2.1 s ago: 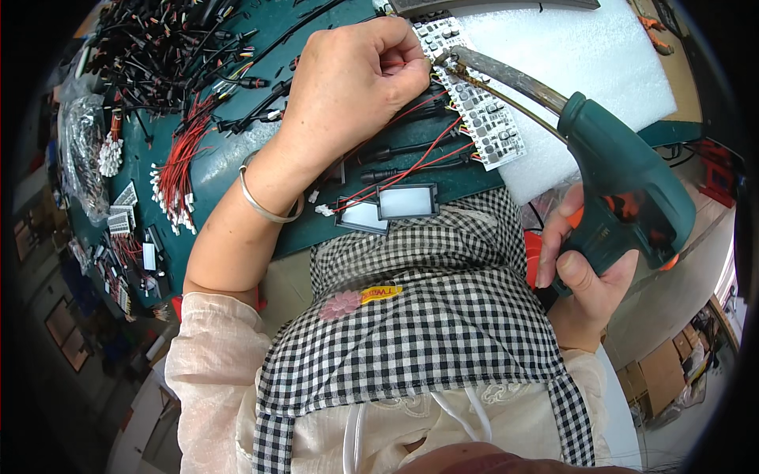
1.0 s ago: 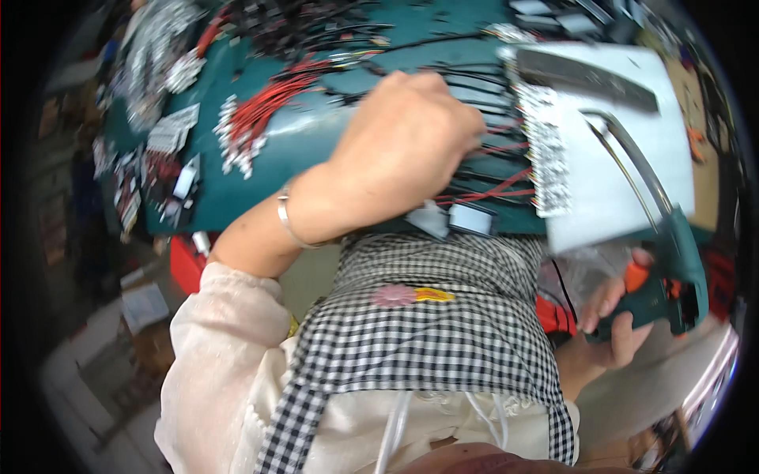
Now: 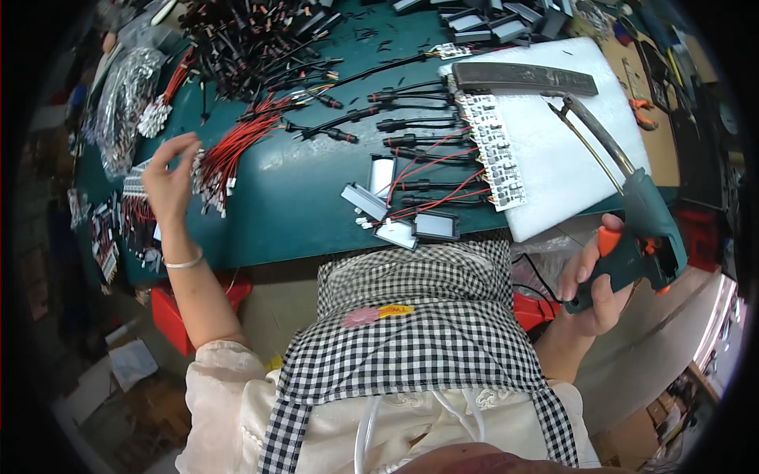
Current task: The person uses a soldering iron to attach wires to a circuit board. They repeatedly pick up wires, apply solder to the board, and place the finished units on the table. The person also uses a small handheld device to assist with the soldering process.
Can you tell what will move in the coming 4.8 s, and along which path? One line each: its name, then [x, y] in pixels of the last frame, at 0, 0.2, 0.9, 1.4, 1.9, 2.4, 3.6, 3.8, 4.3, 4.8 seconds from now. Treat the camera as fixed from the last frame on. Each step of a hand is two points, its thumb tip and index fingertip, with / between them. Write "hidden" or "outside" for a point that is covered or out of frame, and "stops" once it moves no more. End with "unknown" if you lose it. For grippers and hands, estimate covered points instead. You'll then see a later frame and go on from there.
green soldering gun: [646, 219] [648, 218] [659, 241] [646, 193] [658, 214] [660, 223] [660, 205] [655, 199] [648, 198] [656, 202]
small black rectangular housing: hidden hidden hidden [552, 213] [575, 237] [585, 245] [587, 236] [584, 233] [578, 235] [576, 235]
red and black wire with white plug: hidden hidden hidden [563, 201] [483, 137] [487, 148] [531, 205] [504, 211] [501, 212] [526, 217]
left hand: [194, 142]/[191, 141] [149, 143]/[156, 125] [436, 9]/[415, 13] [531, 208]/[523, 199] [442, 123]/[468, 104] [472, 139]/[478, 126] [519, 204]/[521, 192] [523, 215]/[520, 212] stops
right hand: [606, 277]/[609, 211] [608, 274]/[610, 210] [613, 290]/[625, 226] [547, 229]/[601, 179] [573, 256]/[623, 192] [582, 266]/[623, 204] [591, 254]/[628, 191] [588, 253]/[623, 187] [586, 257]/[615, 184] [579, 259]/[620, 186]

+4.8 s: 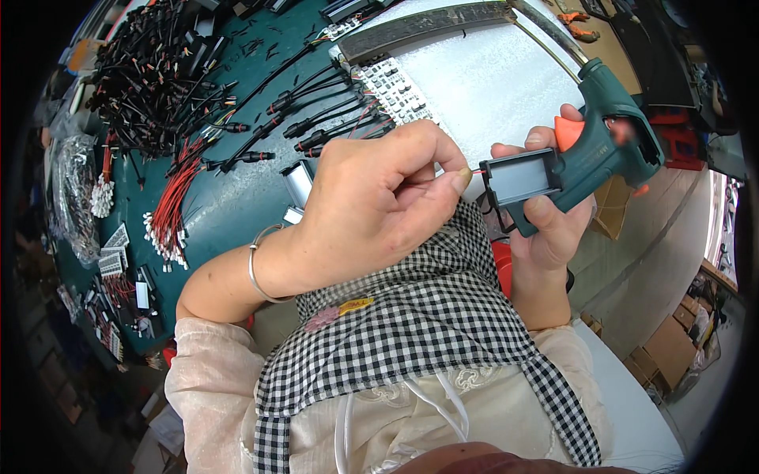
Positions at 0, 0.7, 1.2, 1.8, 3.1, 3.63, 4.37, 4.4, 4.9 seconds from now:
green soldering gun: [610, 111] [575, 112] [573, 128] [581, 168] [539, 140] [537, 139] [564, 139] [562, 140] [546, 140]
small black rectangular housing: [521, 178] [479, 183] hidden hidden [257, 150] stops
red and black wire with white plug: [457, 175] [466, 182] [400, 134] [344, 99] [345, 95] [346, 94] hidden hidden hidden
left hand: [446, 177]/[446, 177] [462, 181]/[460, 177] [346, 97]/[335, 100] [358, 96]/[346, 97] [356, 90]/[345, 95] [359, 90]/[346, 95] [362, 92]/[350, 96] stops
right hand: [531, 203]/[563, 107] [464, 215]/[525, 109] [479, 232]/[515, 127] [535, 258]/[530, 172] [507, 227]/[509, 165] [501, 222]/[517, 159] [527, 232]/[531, 159] [525, 231]/[531, 159] [508, 234]/[524, 172]

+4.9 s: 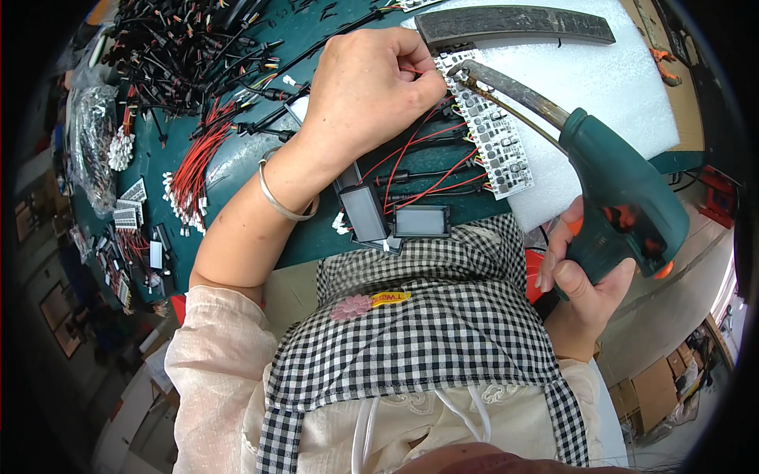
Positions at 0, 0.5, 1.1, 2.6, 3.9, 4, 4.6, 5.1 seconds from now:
green soldering gun: [617, 175] [611, 175] [665, 149] [677, 168] [670, 148] [661, 144] [601, 120] [680, 167]
red and black wire with white plug: hidden [410, 72] hidden hidden [356, 103] stops
red and black wire with white plug: hidden hidden hidden [199, 148] [388, 220] [470, 167] [486, 200] [496, 202]
left hand: [430, 73]/[419, 73] [429, 73]/[417, 73] [434, 80]/[432, 70] [185, 167]/[182, 164] [350, 235]/[357, 235] [375, 241]/[376, 241] [464, 228]/[481, 179] outside
right hand: [562, 264]/[583, 196] [558, 260]/[574, 205] [623, 215]/[627, 135] [617, 235]/[633, 146] [554, 202]/[613, 113] [543, 217]/[602, 112] [490, 218]/[541, 116] [602, 206]/[638, 142]

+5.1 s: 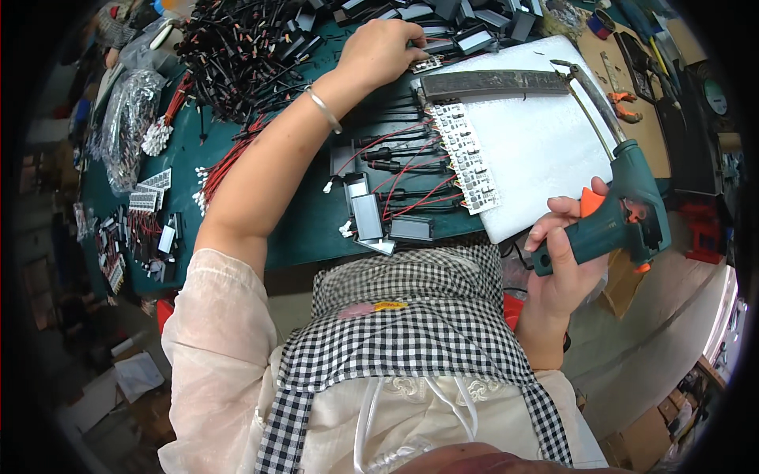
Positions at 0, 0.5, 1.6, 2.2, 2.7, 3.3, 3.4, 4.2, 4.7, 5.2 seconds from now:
green soldering gun: [632, 190] [608, 171] [604, 171] [550, 190] [602, 208] [612, 166] [607, 161] [594, 195] [573, 193] [571, 185]
small black rectangular housing: hidden [495, 209] [513, 220] hidden hidden hidden hidden hidden hidden hidden
red and black wire with white plug: [470, 224] [478, 226] [447, 201] [423, 200] hidden hidden hidden hidden hidden [408, 111]
left hand: [423, 57]/[418, 45] [462, 233]/[474, 212] [459, 213]/[462, 195] [463, 204]/[478, 208] [421, 106]/[409, 103] [430, 117]/[424, 107] [432, 118]/[426, 111] [422, 112]/[411, 113] stops
right hand: [560, 227]/[597, 179] [512, 232]/[568, 162] [540, 236]/[572, 167] [451, 262]/[503, 188] [544, 277]/[559, 202] [557, 227]/[573, 164] [551, 221]/[569, 160] [549, 265]/[553, 205] [529, 260]/[545, 203] [532, 256]/[537, 208]

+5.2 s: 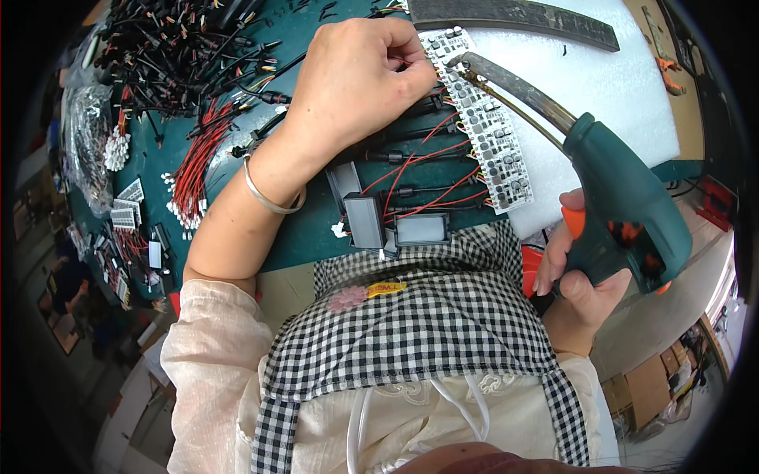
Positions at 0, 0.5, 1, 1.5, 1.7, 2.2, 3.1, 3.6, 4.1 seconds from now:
green soldering gun: [620, 184] [607, 169] [654, 164] [639, 167] [640, 168] [617, 162] [653, 159] [671, 188] [698, 204]
red and black wire with white plug: [401, 64] [401, 57] [402, 58] [398, 56] [389, 55] [395, 57] [398, 59] [383, 71] [366, 84]
left hand: [421, 65]/[411, 60] [424, 64]/[410, 65] [424, 63]/[413, 66] [426, 63]/[415, 58] [422, 55]/[411, 51] [419, 60]/[413, 54] [425, 61]/[413, 60] [387, 81]/[382, 68] outside
right hand: [567, 281]/[570, 193] [566, 265]/[570, 196] [611, 262]/[600, 167] [602, 252]/[602, 168] [600, 264]/[601, 171] [579, 261]/[589, 170] [616, 256]/[608, 156] [624, 282]/[617, 174] [641, 287]/[649, 179]

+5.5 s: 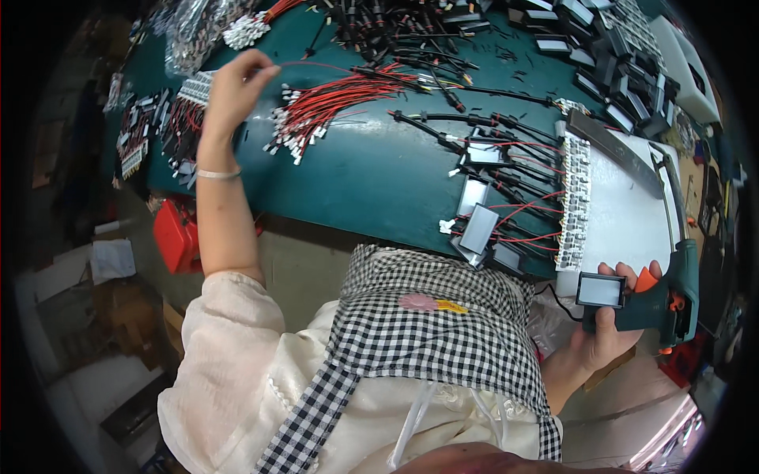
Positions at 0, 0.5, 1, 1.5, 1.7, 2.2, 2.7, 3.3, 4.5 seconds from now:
green soldering gun: [680, 284] [680, 294] [676, 296] [679, 298] [677, 294] [669, 283] [650, 295] [652, 289] [640, 261]
red and black wire with white plug: [311, 64] [406, 172] [419, 162] [589, 274] [587, 274] [595, 273] [577, 194] [549, 124] hidden
left hand: [274, 71]/[266, 70] [352, 174]/[357, 146] [418, 167]/[413, 164] [578, 270]/[574, 268] [576, 268]/[570, 266] [583, 276]/[594, 262] [584, 158]/[568, 149] [559, 133]/[549, 124] unknown
right hand: [606, 308]/[650, 264] [605, 313]/[656, 271] [600, 313]/[652, 268] [620, 315]/[657, 271] [618, 313]/[655, 268] [572, 299]/[644, 256] [558, 316]/[619, 261] [613, 329]/[615, 278] [602, 300]/[603, 270]

